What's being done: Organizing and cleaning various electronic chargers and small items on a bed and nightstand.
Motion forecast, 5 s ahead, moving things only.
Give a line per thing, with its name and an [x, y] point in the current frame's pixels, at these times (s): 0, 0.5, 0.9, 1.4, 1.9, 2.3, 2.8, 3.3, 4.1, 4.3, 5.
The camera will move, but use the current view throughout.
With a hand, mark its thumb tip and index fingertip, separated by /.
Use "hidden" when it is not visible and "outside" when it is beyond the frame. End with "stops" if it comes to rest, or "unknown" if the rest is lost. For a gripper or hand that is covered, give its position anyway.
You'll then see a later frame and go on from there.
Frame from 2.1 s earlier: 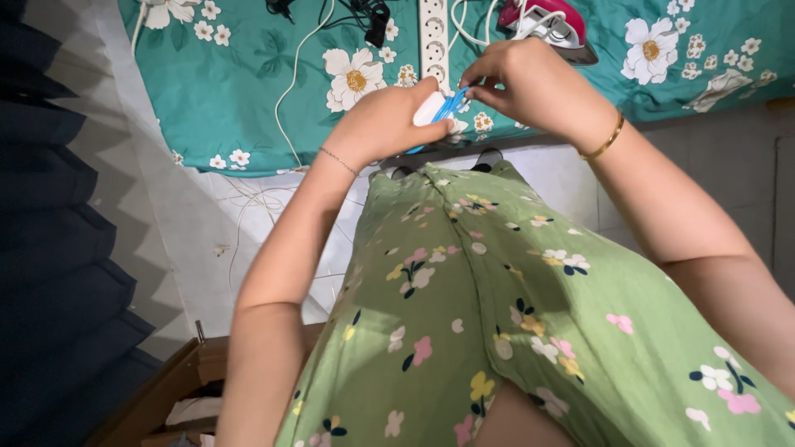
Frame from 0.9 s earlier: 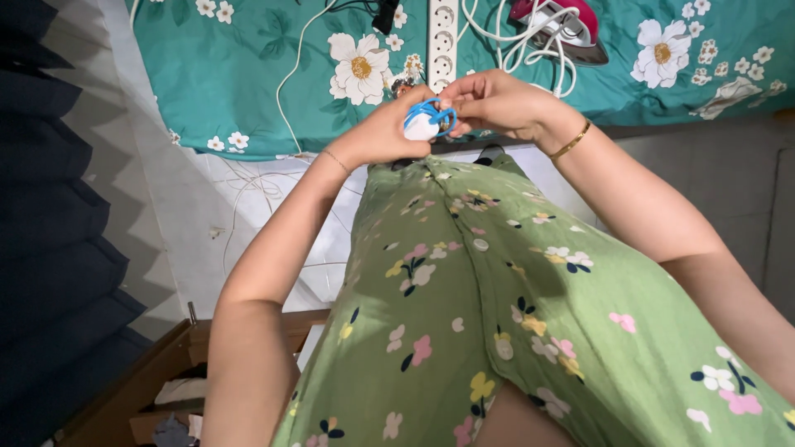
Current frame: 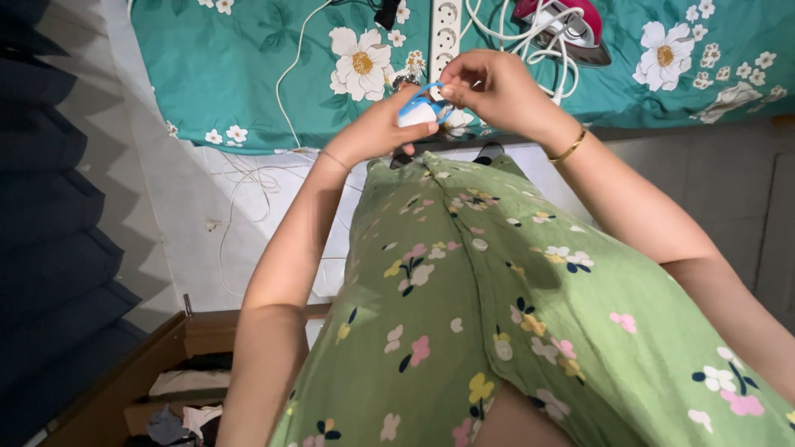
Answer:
white charger with blue cable: [419, 110] [423, 96] [491, 93] [676, 196] [763, 352] outside outside outside outside outside outside
left hand: [437, 130]/[433, 101] [441, 110]/[437, 83] [498, 78]/[506, 75] [683, 189]/[685, 178] [765, 357]/[778, 340] [775, 412]/outside outside outside outside outside [766, 392]/[752, 393]
right hand: [444, 95]/[445, 86] [462, 104]/[461, 79] [550, 83]/[555, 58] [676, 209]/[668, 185] [752, 365]/[749, 348] [789, 424]/[785, 412] outside outside/[793, 446] outside outside [754, 404]/[731, 401]

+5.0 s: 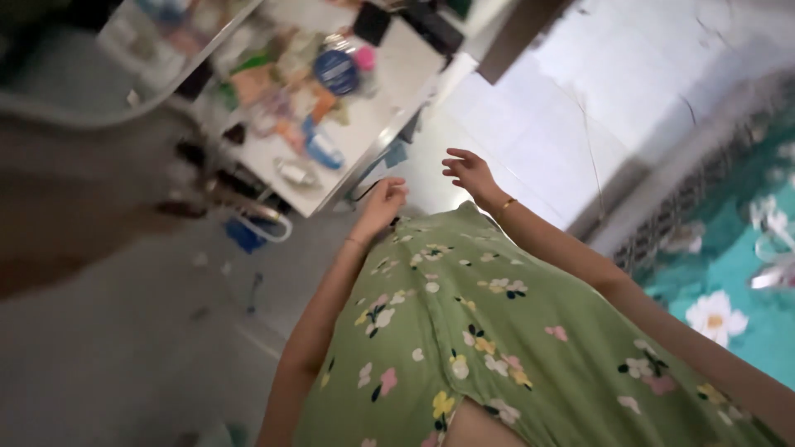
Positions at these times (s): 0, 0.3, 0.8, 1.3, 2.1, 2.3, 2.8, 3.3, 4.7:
left hand: [404, 192]/[403, 182] [475, 200]/[479, 190] [619, 253]/[621, 248] [674, 230]/[675, 230] outside outside outside outside outside
right hand: [449, 161]/[446, 151] [542, 188]/[537, 178] [669, 281]/[661, 270] [721, 286]/[713, 274] outside outside [776, 328]/[758, 318] outside outside

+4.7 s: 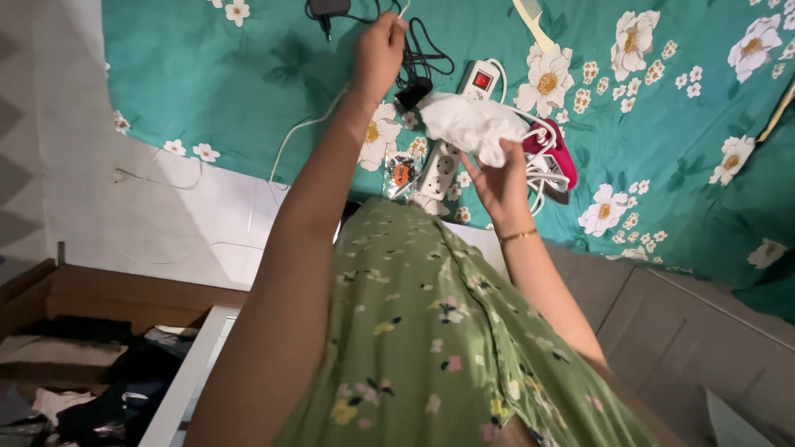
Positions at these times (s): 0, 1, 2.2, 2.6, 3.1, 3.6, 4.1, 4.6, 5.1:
white cleaning wipe: [472, 123] [432, 265] [551, 401] [527, 408] [500, 400] [471, 371] [461, 363] stops
white charger with white cable: [395, 15] [386, 187] [495, 341] [490, 340] [458, 309] [459, 316] [448, 302] [452, 306] [445, 282]
left hand: [402, 26]/[403, 27] [381, 162]/[384, 151] [477, 326]/[502, 327] [472, 332]/[497, 318] [462, 297]/[459, 253] [443, 322]/[505, 299] [427, 306]/[494, 277] [432, 306]/[496, 280] [421, 291]/[476, 254]
right hand: [503, 140]/[493, 134] [430, 213]/[430, 205] [558, 356]/[552, 342] [526, 361]/[510, 347] [485, 354]/[490, 340] [474, 323]/[479, 304] [455, 312]/[464, 298] [474, 313]/[482, 301] [470, 316]/[478, 289]

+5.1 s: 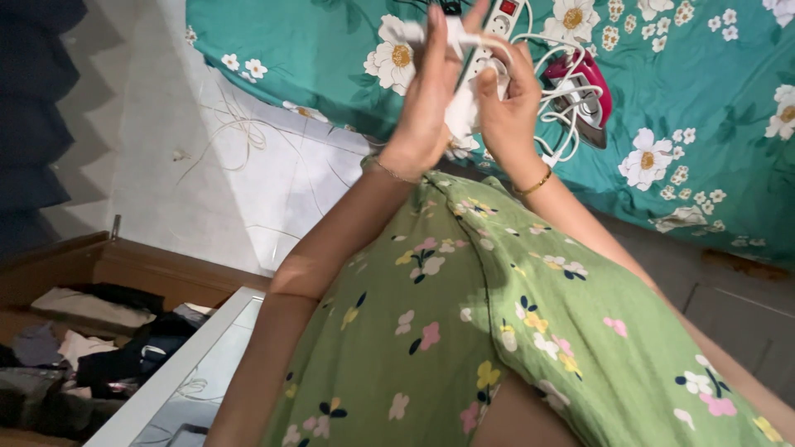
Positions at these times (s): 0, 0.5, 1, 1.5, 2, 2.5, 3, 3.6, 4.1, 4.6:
white cleaning wipe: [465, 109] [504, 41] [456, 36] [432, 31] [436, 18] [394, 43] [434, 9] [444, 7] outside outside
white charger with white cable: [452, 35] [375, 6] [438, 54] [431, 71] [424, 69] [401, 82] [412, 62] [428, 57] [440, 54] [430, 41]
left hand: [426, 22]/[484, 10] [387, 1]/outside [448, 87]/[429, 23] [437, 89]/[430, 39] [435, 93]/[416, 36] [390, 50]/[423, 67] [397, 41]/[423, 75] [443, 58]/[440, 23] [412, 18]/[448, 55] [404, 10]/[456, 42]
right hand: [478, 67]/[487, 41] [532, 38]/[517, 28] [461, 38]/[469, 37] [459, 72]/[440, 52] [454, 48]/[442, 23] [434, 77]/[404, 49] [451, 82]/[421, 50] [479, 59]/[464, 23] [515, 28]/outside [496, 36]/[486, 4]

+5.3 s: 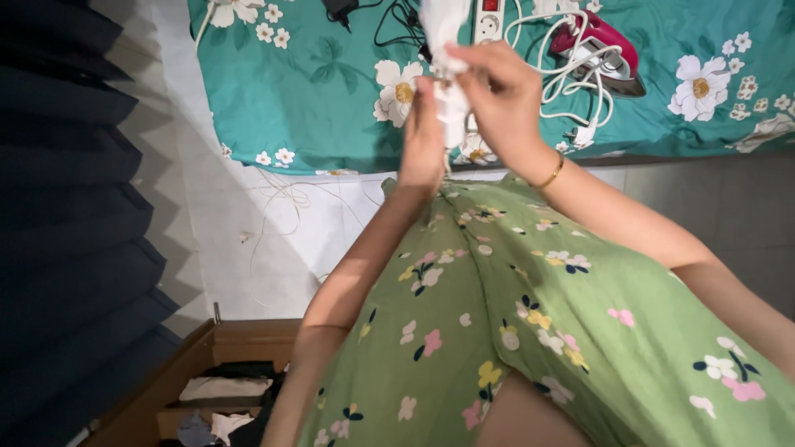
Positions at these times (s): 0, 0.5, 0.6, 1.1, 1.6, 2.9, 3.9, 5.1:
white cleaning wipe: [445, 35] [431, 60] [424, 92] [431, 95] [428, 128] [505, 59] [510, 114] [645, 212]
white charger with white cable: [447, 103] [401, 76] [381, 68] [398, 56] [355, 66] [193, 90] [448, 103] [337, 240]
left hand: [409, 85]/[441, 71] [363, 67]/[398, 48] [336, 64]/[378, 44] [403, 55]/[386, 31] [355, 52]/[336, 35] [227, 83]/[179, 72] [471, 123]/[473, 106] unknown
right hand: [455, 85]/[451, 61] [436, 112]/[433, 97] [435, 118]/[430, 103] [422, 103]/[425, 81] [426, 117]/[423, 127] [510, 57]/[509, 66] [500, 97]/[488, 93] [662, 184]/[661, 194]

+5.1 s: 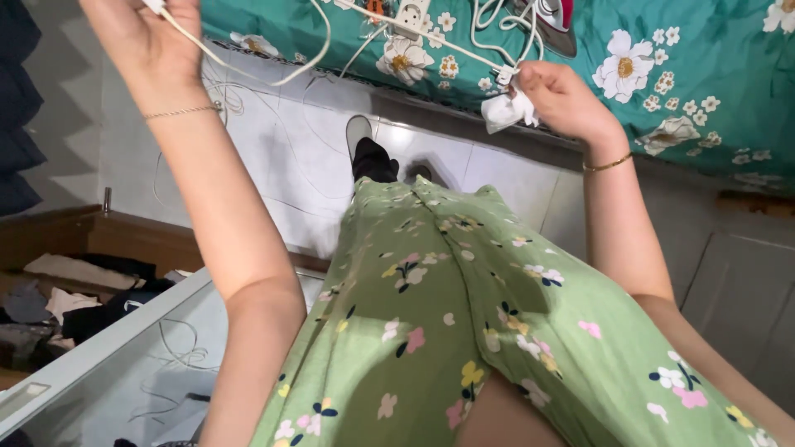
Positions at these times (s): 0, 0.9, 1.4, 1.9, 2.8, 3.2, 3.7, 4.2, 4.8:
white cleaning wipe: [508, 109] [622, 69] outside outside outside outside outside outside outside
white charger with white cable: [154, 5] [245, 2] outside outside outside outside outside outside outside
right hand: [524, 72]/[527, 96] [677, 61]/[635, 39] outside outside outside outside outside outside outside

